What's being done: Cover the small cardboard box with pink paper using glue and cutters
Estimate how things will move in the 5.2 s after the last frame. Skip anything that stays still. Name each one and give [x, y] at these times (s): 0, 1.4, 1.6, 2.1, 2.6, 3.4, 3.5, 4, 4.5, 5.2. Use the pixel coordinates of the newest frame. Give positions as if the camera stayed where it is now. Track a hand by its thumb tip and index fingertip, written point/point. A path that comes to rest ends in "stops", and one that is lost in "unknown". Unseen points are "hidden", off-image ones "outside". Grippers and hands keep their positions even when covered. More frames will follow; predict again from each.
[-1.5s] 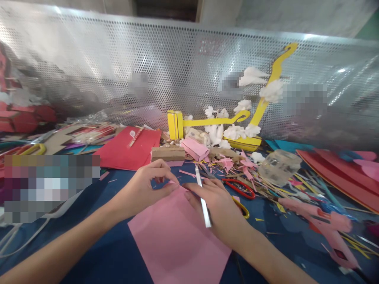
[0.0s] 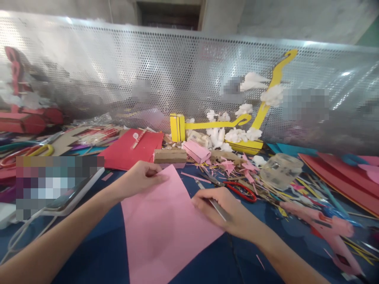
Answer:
large pink paper sheet: [165, 225] [154, 249] [154, 247] [161, 243] [161, 245] [160, 247] [161, 246] [167, 240] [163, 231] [159, 218]
silver craft knife: [212, 201] [208, 196] [210, 195] [212, 194] [213, 194] [211, 195] [211, 195] [211, 194] [223, 190] [235, 185]
pink paper strip: hidden hidden hidden hidden hidden hidden hidden [196, 209] [194, 193] [202, 180]
left hand: [170, 177]/[152, 184] [91, 180]/[89, 159] [101, 173]/[99, 151] [187, 188]/[184, 196] [185, 186]/[184, 195] [186, 187]/[185, 194] [186, 186]/[184, 194] [185, 181]/[182, 191] [171, 170]/[172, 175] [160, 157]/[161, 162]
right hand: [194, 198]/[195, 211] [188, 193]/[190, 200] [189, 191]/[192, 199] [193, 187]/[195, 194] [191, 186]/[191, 193] [189, 187]/[190, 194] [189, 187]/[191, 193] [188, 190]/[191, 194] [199, 179]/[200, 182] [213, 173]/[211, 172]

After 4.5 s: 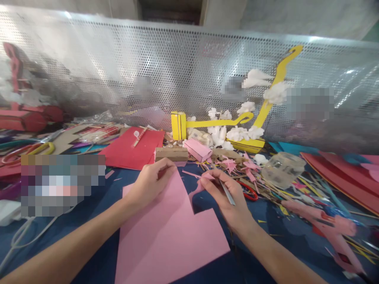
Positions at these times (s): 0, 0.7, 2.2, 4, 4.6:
large pink paper sheet: [165, 229] [161, 216] [151, 215] [164, 232] [164, 228]
silver craft knife: [225, 189] [240, 184] [224, 196] [250, 181] [219, 198]
pink paper strip: [196, 192] [203, 178] [201, 183] [226, 167] [197, 184]
left hand: [173, 168]/[173, 173] [161, 156]/[162, 160] [164, 149]/[185, 184] [165, 187]/[153, 187] [195, 184]/[198, 187]
right hand: [201, 178]/[202, 180] [215, 171]/[213, 170] [196, 187]/[196, 193] [220, 166]/[216, 177] [193, 192]/[194, 199]

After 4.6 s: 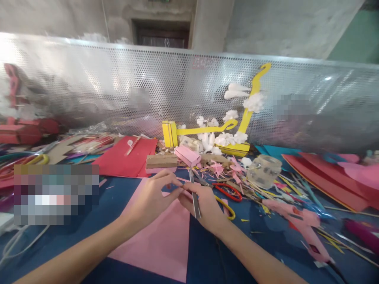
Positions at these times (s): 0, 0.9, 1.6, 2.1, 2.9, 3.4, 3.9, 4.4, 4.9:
silver craft knife: [195, 197] [184, 198] stops
pink paper strip: [184, 188] [169, 172] [189, 175] [197, 174] [195, 185] [182, 196] [185, 196] stops
small cardboard box partly covered in pink: [162, 163] [162, 163] [162, 164] [165, 179] [167, 178] [168, 178] [175, 184] stops
left hand: [181, 188]/[184, 190] [162, 172]/[159, 171] [156, 167]/[149, 155] [168, 192]/[169, 178] unknown
right hand: [180, 196]/[181, 202] [190, 185]/[185, 171] [190, 178]/[186, 177] [196, 174]/[194, 176] [193, 176]/[193, 175] [184, 185]/[189, 192] [186, 182]/[193, 186] stops

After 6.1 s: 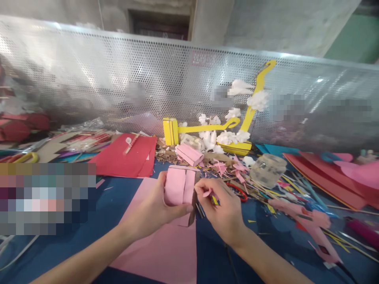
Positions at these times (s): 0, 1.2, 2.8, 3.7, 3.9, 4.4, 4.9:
pink paper strip: [207, 192] [206, 195] [213, 186] [200, 211] [201, 220] [203, 199] [193, 186]
small cardboard box partly covered in pink: [181, 192] hidden [174, 178] [167, 176] [168, 176] [178, 176] [184, 180]
right hand: [200, 189]/[199, 194] [193, 192]/[192, 188] [212, 176]/[209, 170] [191, 186]/[194, 189] [189, 191]/[191, 195] [198, 181]/[195, 178] [198, 181]/[199, 174]

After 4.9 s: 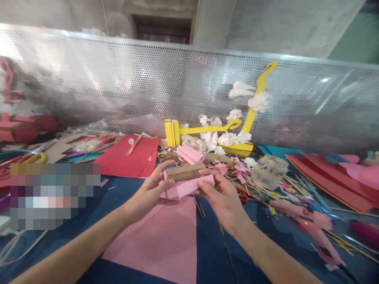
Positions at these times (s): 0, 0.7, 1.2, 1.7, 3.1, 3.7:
pink paper strip: [194, 185] [191, 181] [190, 181] [190, 182] [186, 179] [186, 178]
left hand: [175, 178]/[175, 163] [178, 178]/[179, 169] [178, 182]/[179, 170] [177, 180]/[179, 171] [174, 177]/[176, 168] [173, 177]/[175, 166]
right hand: [199, 180]/[200, 174] [198, 179]/[201, 183] [200, 179]/[201, 182] [201, 180]/[201, 184] [204, 173]/[208, 181] [204, 174]/[208, 177]

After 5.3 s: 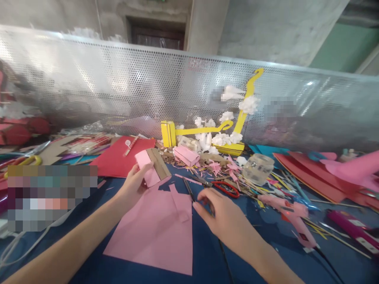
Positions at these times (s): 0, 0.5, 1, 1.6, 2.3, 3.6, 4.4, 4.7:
small cardboard box partly covered in pink: [153, 168] hidden hidden [167, 179] [170, 184] stops
pink hot glue gun: [290, 212] [290, 212] [292, 188] [206, 177] [210, 177] [212, 177] [211, 178] [209, 180]
right hand: [196, 203]/[198, 206] [299, 226]/[305, 224] [284, 194]/[286, 209] [201, 183]/[205, 199] [203, 184]/[214, 199] [205, 184]/[217, 202] [204, 186]/[214, 202] [203, 187]/[214, 203]

